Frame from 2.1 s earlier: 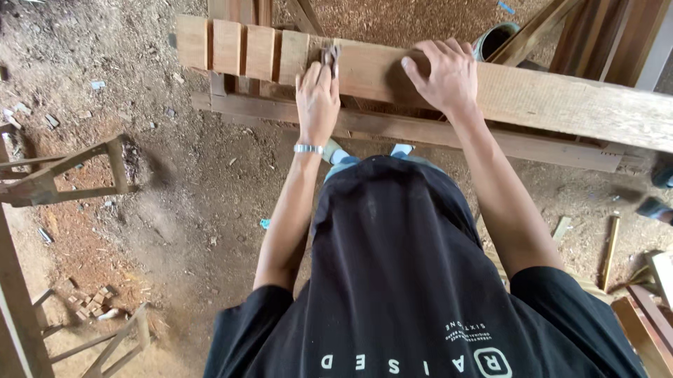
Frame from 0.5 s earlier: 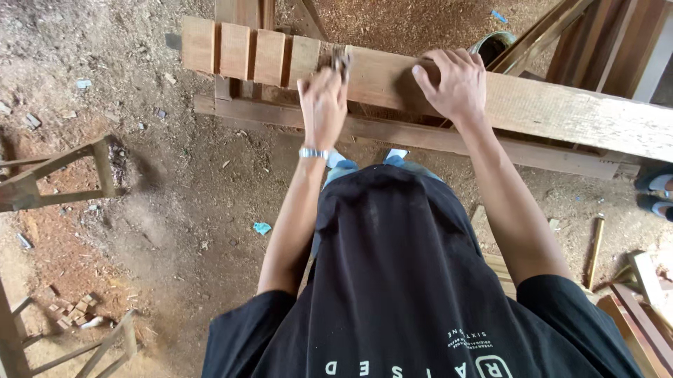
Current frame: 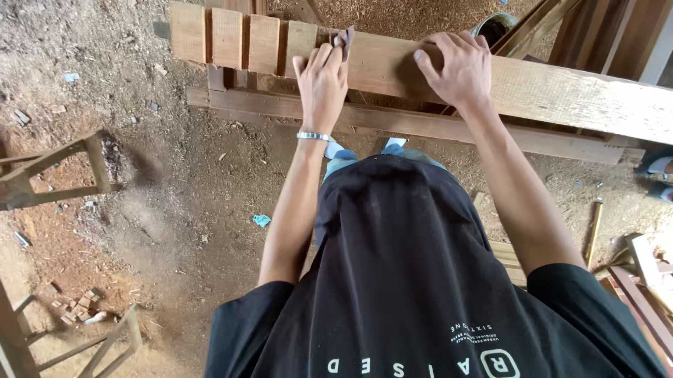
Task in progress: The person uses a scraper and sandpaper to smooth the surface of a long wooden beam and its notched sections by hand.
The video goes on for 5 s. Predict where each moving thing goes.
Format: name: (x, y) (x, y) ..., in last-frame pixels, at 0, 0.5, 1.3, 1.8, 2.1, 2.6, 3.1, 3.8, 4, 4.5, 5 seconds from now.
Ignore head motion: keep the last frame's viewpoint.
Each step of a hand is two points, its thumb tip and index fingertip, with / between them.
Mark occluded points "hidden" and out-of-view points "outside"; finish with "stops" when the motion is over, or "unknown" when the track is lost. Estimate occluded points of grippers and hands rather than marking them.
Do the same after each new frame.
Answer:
folded brown sandpaper: (344, 40) (344, 30) (345, 36) (346, 31) (341, 74) (354, 77) (346, 82) (347, 74) (349, 75) (349, 81) (349, 80)
left hand: (343, 67)/(339, 58) (345, 59)/(342, 43) (347, 58)/(343, 39) (347, 57)/(341, 35) (343, 84)/(343, 62) (355, 90)/(352, 65) (347, 97)/(343, 73) (349, 91)/(344, 70) (352, 97)/(349, 78) (351, 94)/(348, 84) (349, 95)/(345, 82)
right hand: (420, 53)/(431, 45) (419, 55)/(433, 47) (423, 47)/(436, 41) (422, 50)/(435, 43) (423, 50)/(434, 42) (425, 53)/(438, 45) (428, 55)/(444, 50) (429, 55)/(443, 51) (428, 60)/(442, 53) (433, 52)/(446, 44) (435, 48)/(447, 43)

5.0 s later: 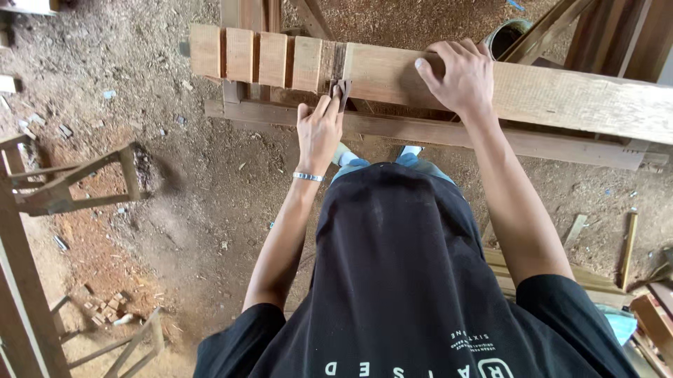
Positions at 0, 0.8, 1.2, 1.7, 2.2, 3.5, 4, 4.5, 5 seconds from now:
folded brown sandpaper: (341, 91) (348, 40) (345, 76) (345, 81) (346, 74) (355, 87) (356, 94) (349, 92) (357, 89)
left hand: (342, 105)/(338, 93) (348, 61)/(345, 49) (346, 91)/(341, 76) (346, 97)/(343, 81) (347, 88)/(344, 73) (355, 99)/(348, 76) (351, 111)/(349, 87) (349, 105)/(344, 80) (354, 97)/(349, 71)

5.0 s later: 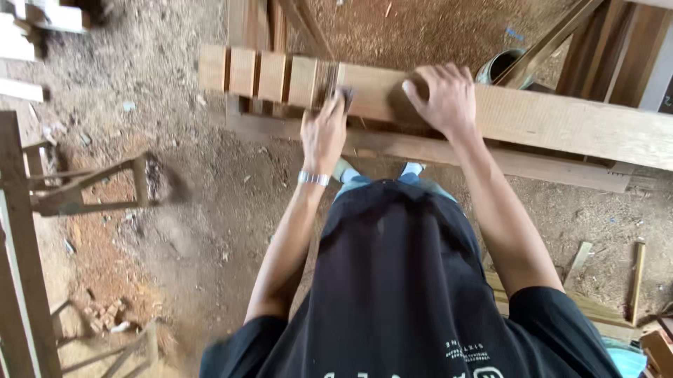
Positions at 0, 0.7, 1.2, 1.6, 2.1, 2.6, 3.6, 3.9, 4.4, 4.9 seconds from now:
folded brown sandpaper: (345, 97) (334, 96) (340, 94) (340, 112) (352, 113) (349, 134) (411, 139) (404, 118) (405, 117) (390, 108)
left hand: (342, 105)/(337, 80) (333, 110)/(332, 96) (338, 104)/(335, 84) (338, 122)/(335, 98) (346, 127)/(345, 103) (347, 140)/(344, 139) (373, 116)/(364, 81) (358, 136)/(354, 107) (309, 118)/(295, 87) (265, 92)/(239, 66)
right hand: (405, 79)/(418, 70) (407, 80)/(420, 73) (409, 80)/(422, 71) (410, 79)/(424, 72) (409, 77)/(423, 69) (394, 116)/(400, 95) (418, 140)/(434, 122) (407, 117)/(423, 95) (409, 118)/(419, 90) (398, 114)/(404, 98)

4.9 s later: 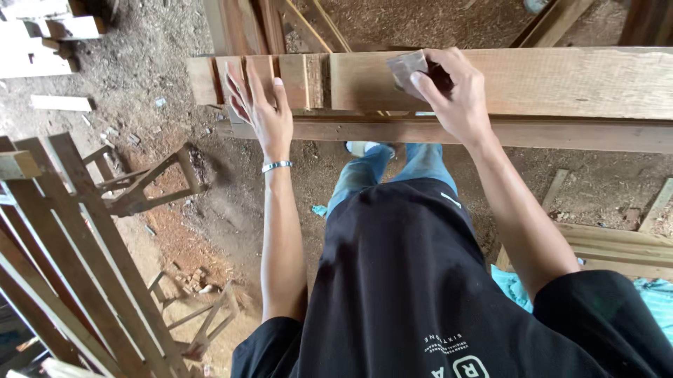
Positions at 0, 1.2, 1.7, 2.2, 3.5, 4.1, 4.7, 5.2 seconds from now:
folded brown sandpaper: (409, 72) (430, 61) (409, 40) (394, 44) (416, 50) (412, 48) (409, 56) (406, 33)
left hand: (280, 80)/(249, 59) (372, 93)/(372, 10) (377, 87)/(371, 12) (369, 86)/(369, 10) (373, 89)/(364, 15) stops
right hand: (419, 78)/(425, 57) (426, 65)/(435, 61) (400, 40)/(413, 30) (383, 67)/(411, 27) (415, 51)/(426, 59) (405, 46)/(419, 50) (407, 53)/(418, 51) (409, 30)/(419, 38)

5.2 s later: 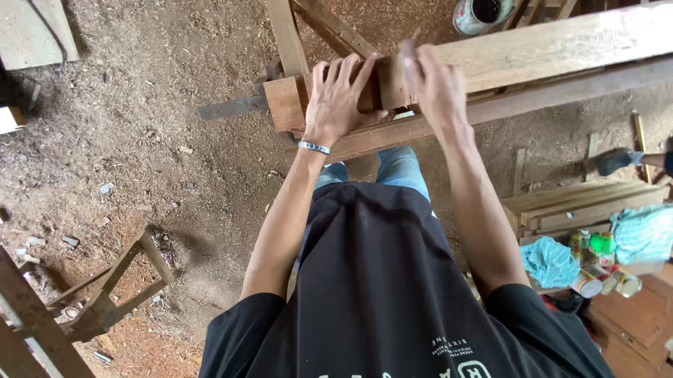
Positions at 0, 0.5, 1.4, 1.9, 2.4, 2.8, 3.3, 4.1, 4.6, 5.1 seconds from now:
folded brown sandpaper: (408, 59) (421, 58) (411, 46) (401, 51) (403, 50) (402, 52) (405, 86) (399, 98) (407, 87) (406, 87)
left hand: (385, 118)/(370, 49) (393, 119)/(369, 46) (374, 100)/(380, 53) (388, 117)/(376, 57) (386, 116)/(377, 57) (388, 116)/(375, 56) (385, 119)/(376, 56) (379, 119)/(374, 57) (369, 112)/(377, 62) (386, 125)/(371, 60)
right hand: (413, 57)/(420, 61) (424, 54)/(437, 47) (413, 70)/(411, 63) (403, 65)/(407, 66) (408, 65)/(405, 80) (402, 66)/(405, 57) (405, 96)/(409, 92) (396, 122)/(411, 90) (405, 104)/(404, 80) (408, 99)/(411, 77)

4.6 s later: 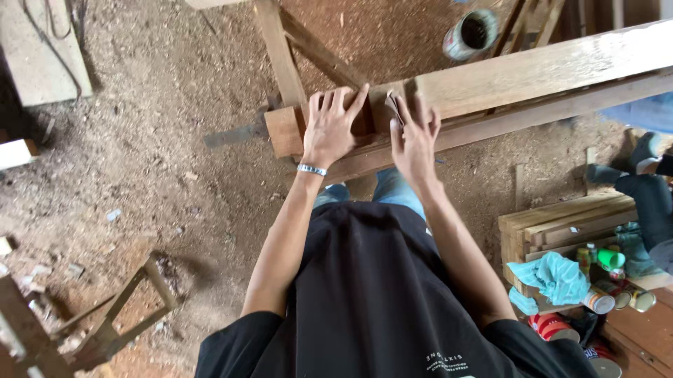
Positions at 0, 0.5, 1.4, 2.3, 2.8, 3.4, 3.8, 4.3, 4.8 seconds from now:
folded brown sandpaper: (394, 105) (393, 105) (379, 98) (384, 111) (385, 115) (389, 117) (387, 123) (390, 131) (391, 129)
left hand: (360, 129)/(365, 82) (376, 141)/(360, 80) (372, 139)/(361, 83) (369, 140)/(363, 81) (366, 143)/(369, 86) (358, 139)/(367, 88) (364, 142)/(366, 88) (352, 144)/(364, 91) (357, 144)/(366, 94)
right hand: (393, 121)/(391, 98) (396, 117)/(398, 95) (390, 116)/(388, 86) (384, 141)/(395, 105) (387, 139)/(397, 107) (393, 135)/(384, 111) (391, 139)/(387, 116) stops

